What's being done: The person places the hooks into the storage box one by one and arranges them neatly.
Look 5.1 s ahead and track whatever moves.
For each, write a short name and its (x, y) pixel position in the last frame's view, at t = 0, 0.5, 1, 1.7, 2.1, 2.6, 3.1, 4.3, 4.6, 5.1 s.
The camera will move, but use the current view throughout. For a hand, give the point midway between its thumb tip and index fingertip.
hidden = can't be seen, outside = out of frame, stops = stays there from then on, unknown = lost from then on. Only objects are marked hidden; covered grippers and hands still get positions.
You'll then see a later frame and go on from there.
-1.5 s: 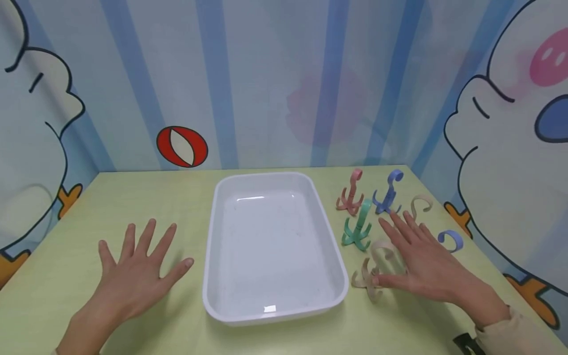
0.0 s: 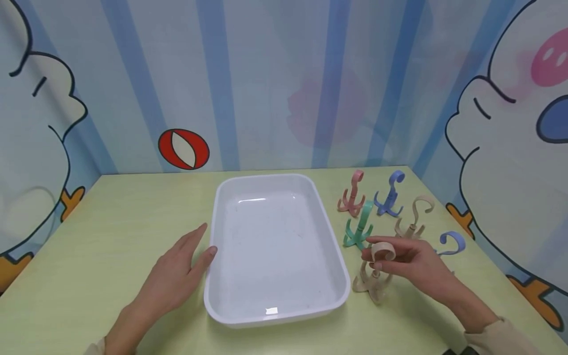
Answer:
beige plastic four-prong hook: (375, 273) (373, 269) (376, 245) (334, 222) (315, 212) (295, 201) (282, 199) (253, 194) (249, 196) (247, 196)
right hand: (362, 245) (361, 241) (363, 224) (327, 197) (309, 188) (291, 177) (276, 176) (247, 174) (243, 175) (241, 175)

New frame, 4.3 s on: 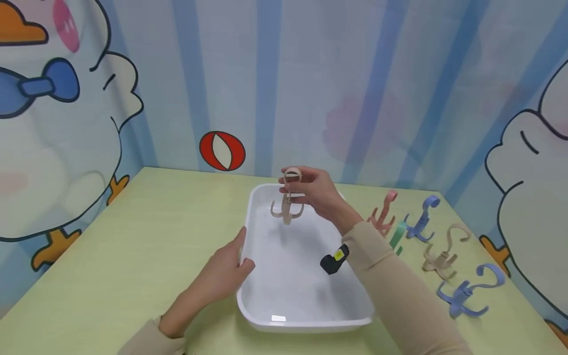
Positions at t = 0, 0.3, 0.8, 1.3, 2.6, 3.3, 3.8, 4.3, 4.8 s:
beige plastic four-prong hook: (288, 199) (283, 201) (280, 201) (275, 199) (270, 204) stops
right hand: (282, 180) (278, 181) (275, 180) (270, 180) (265, 184) (263, 185) (268, 177) (279, 168) (300, 171)

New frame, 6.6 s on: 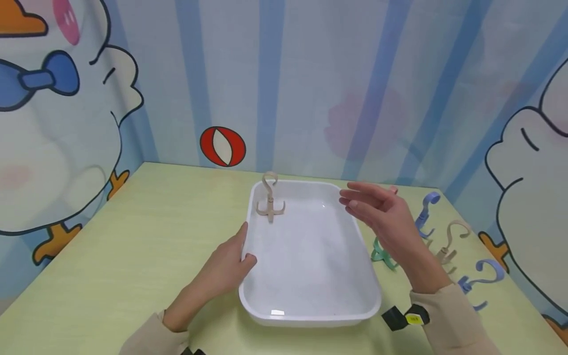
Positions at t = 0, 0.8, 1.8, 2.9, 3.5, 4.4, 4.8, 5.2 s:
right hand: (342, 194) (357, 210) (371, 220) (393, 233) (409, 237) (441, 248) (459, 254) (487, 256)

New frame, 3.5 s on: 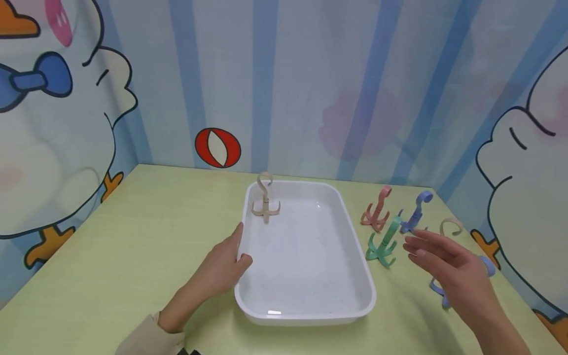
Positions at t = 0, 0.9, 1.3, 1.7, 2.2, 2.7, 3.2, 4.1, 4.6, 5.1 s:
blue plastic four-prong hook: (447, 292) (447, 292) (447, 292) (447, 292) (447, 292) (447, 292) (459, 283) (452, 281) (441, 274) (419, 261)
right hand: (403, 235) (433, 246) (451, 251) (478, 253) (497, 253) (462, 248) (449, 247) (443, 243) (430, 234) (406, 224)

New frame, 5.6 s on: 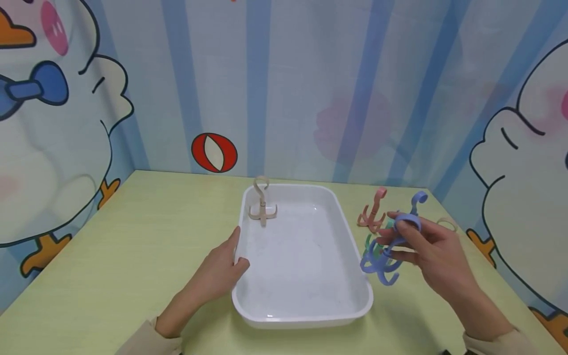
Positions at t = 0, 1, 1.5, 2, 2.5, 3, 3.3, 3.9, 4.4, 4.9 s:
blue plastic four-prong hook: (388, 251) (358, 240) (346, 232) (336, 224) (328, 220) (321, 214) (317, 207) (310, 201) stops
right hand: (381, 218) (351, 206) (340, 200) (331, 194) (323, 190) (315, 185) (311, 181) (305, 176) (303, 178) (301, 180)

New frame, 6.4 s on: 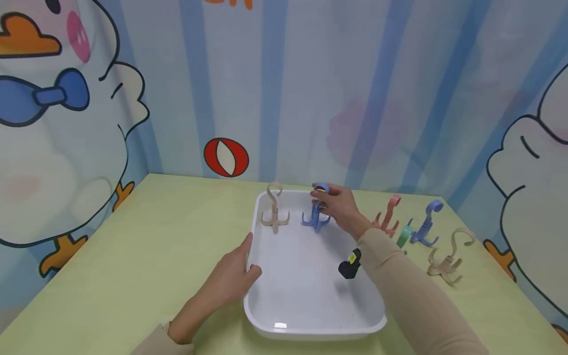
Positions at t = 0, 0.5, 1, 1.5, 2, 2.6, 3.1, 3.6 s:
right hand: (311, 188) (311, 190) (323, 181) (330, 185) (335, 189) (344, 191) (354, 190) (369, 188)

